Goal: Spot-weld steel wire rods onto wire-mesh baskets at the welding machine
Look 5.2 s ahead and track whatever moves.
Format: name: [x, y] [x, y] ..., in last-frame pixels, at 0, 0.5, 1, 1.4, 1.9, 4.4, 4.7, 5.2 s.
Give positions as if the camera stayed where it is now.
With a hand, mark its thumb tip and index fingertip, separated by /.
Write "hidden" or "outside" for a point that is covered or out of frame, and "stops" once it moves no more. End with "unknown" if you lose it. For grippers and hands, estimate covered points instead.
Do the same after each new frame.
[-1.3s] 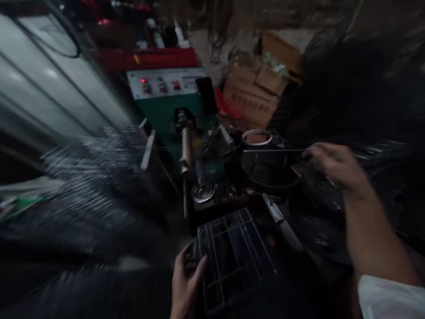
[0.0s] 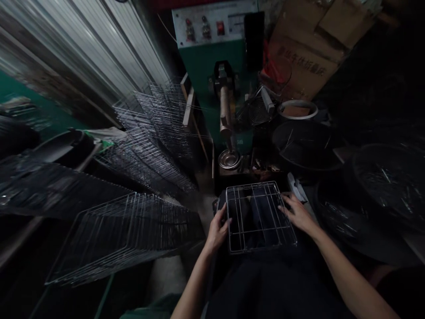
square wire-mesh basket: [259, 217] [258, 218] [258, 217] [257, 218] [257, 219] hidden [256, 194] [256, 195]
right hand: [279, 205]/[275, 194] [280, 206]/[277, 200] [280, 209]/[277, 204] [284, 215]/[281, 208] [286, 215]/[283, 207] [319, 206]/[321, 205] [324, 210]/[324, 208] [322, 207]/[324, 209]

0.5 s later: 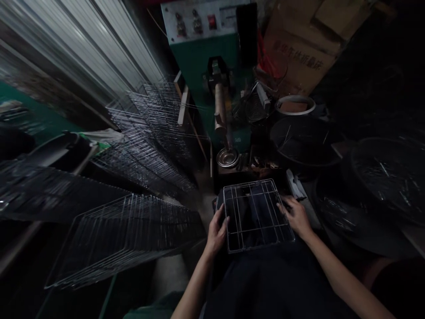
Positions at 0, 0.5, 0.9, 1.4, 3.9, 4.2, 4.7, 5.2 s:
square wire-mesh basket: [257, 215] [257, 214] [256, 215] [255, 216] hidden [253, 192] stops
right hand: [278, 203]/[275, 196] [279, 205]/[276, 201] [282, 211]/[280, 205] [285, 211]/[281, 204] [319, 201]/[320, 200] [323, 205]/[323, 203] [321, 202]/[323, 204] [329, 211]/[332, 215]

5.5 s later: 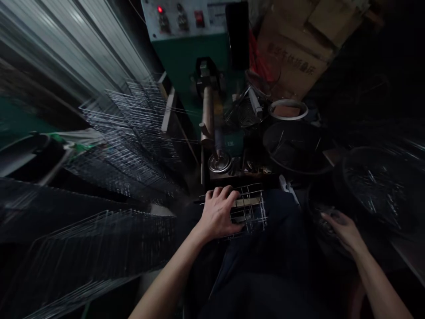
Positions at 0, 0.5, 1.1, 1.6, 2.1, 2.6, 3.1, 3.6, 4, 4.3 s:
square wire-mesh basket: [239, 210] [208, 192] [210, 193] [222, 197] [219, 187] [217, 177] [218, 173] [216, 170] [215, 165] [215, 162]
bunch of short steel rods: [329, 219] [243, 196] [236, 191] [235, 207] hidden hidden hidden hidden hidden hidden
left hand: [241, 223]/[238, 196] [206, 210]/[203, 184] [213, 209]/[208, 186] [217, 217]/[211, 187] [213, 205]/[203, 183] [214, 195]/[202, 173] [215, 187]/[202, 164] [214, 181]/[201, 160] [211, 171]/[200, 151] [210, 165]/[201, 145]
right hand: [320, 213]/[323, 214] [246, 199]/[240, 199] [236, 189]/[232, 194] [230, 206]/[225, 207] [230, 200]/[218, 195] [230, 190]/[218, 187] [231, 183]/[216, 180] [227, 179]/[214, 175] [220, 167]/[218, 168] [223, 160]/[222, 161]

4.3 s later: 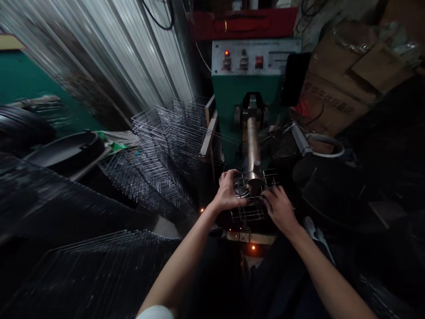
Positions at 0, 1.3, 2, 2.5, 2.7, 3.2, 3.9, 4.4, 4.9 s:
square wire-mesh basket: [252, 197] [251, 226] [261, 225] [262, 222] [262, 218] [259, 214] [253, 204] [249, 195] [253, 232]
bunch of short steel rods: hidden [299, 246] [279, 252] [271, 238] hidden hidden hidden [296, 203] [304, 243]
left hand: [246, 200]/[240, 175] [227, 243]/[223, 207] [255, 246]/[250, 212] [256, 241]/[249, 206] [253, 238]/[246, 204] [253, 226]/[245, 193] [252, 207]/[242, 180] [236, 216]/[221, 175] [231, 243]/[228, 207]
right hand: [263, 197]/[261, 198] [295, 253]/[290, 245] [272, 249]/[263, 248] [267, 241]/[256, 237] [268, 239]/[255, 231] [268, 226]/[254, 220] [260, 205]/[257, 204] [295, 203]/[295, 189] [299, 235]/[299, 230]

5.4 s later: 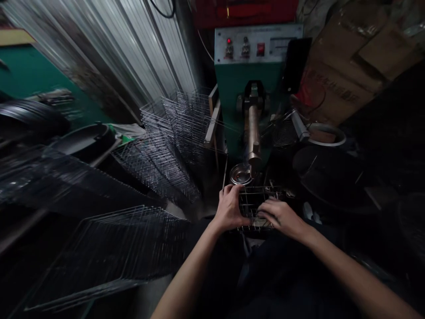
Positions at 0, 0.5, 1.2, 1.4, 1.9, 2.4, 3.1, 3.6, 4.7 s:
square wire-mesh basket: [256, 207] [257, 195] [250, 184] [248, 180] [248, 180] [247, 219] [258, 198] [256, 194] [250, 179]
bunch of short steel rods: [267, 215] hidden hidden hidden [282, 189] [262, 225] hidden hidden hidden
left hand: [251, 220]/[244, 187] [248, 206]/[242, 177] [249, 187]/[240, 163] [248, 182]/[239, 157] [234, 199]/[224, 175] [241, 229]/[240, 194] [250, 210]/[245, 179] [249, 201]/[242, 171] [248, 181]/[241, 155]
right hand: [260, 215]/[257, 217] [266, 205]/[252, 200] [258, 184]/[261, 184] [258, 177]/[258, 179] [274, 190]/[277, 185] [259, 229]/[253, 226] [262, 209]/[254, 201] [259, 200]/[252, 194] [261, 176]/[262, 177]

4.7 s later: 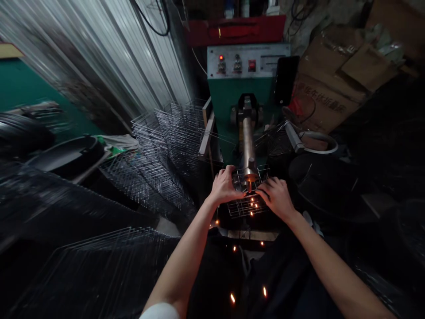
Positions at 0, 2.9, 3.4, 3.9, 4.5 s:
square wire-mesh basket: [247, 192] [247, 196] [244, 202] [242, 227] [236, 225]
bunch of short steel rods: hidden hidden [318, 208] [275, 225] [262, 226]
left hand: [245, 194]/[236, 166] [240, 198]/[241, 166] [242, 208]/[240, 176] [224, 241]/[221, 208] [220, 241]/[218, 210]

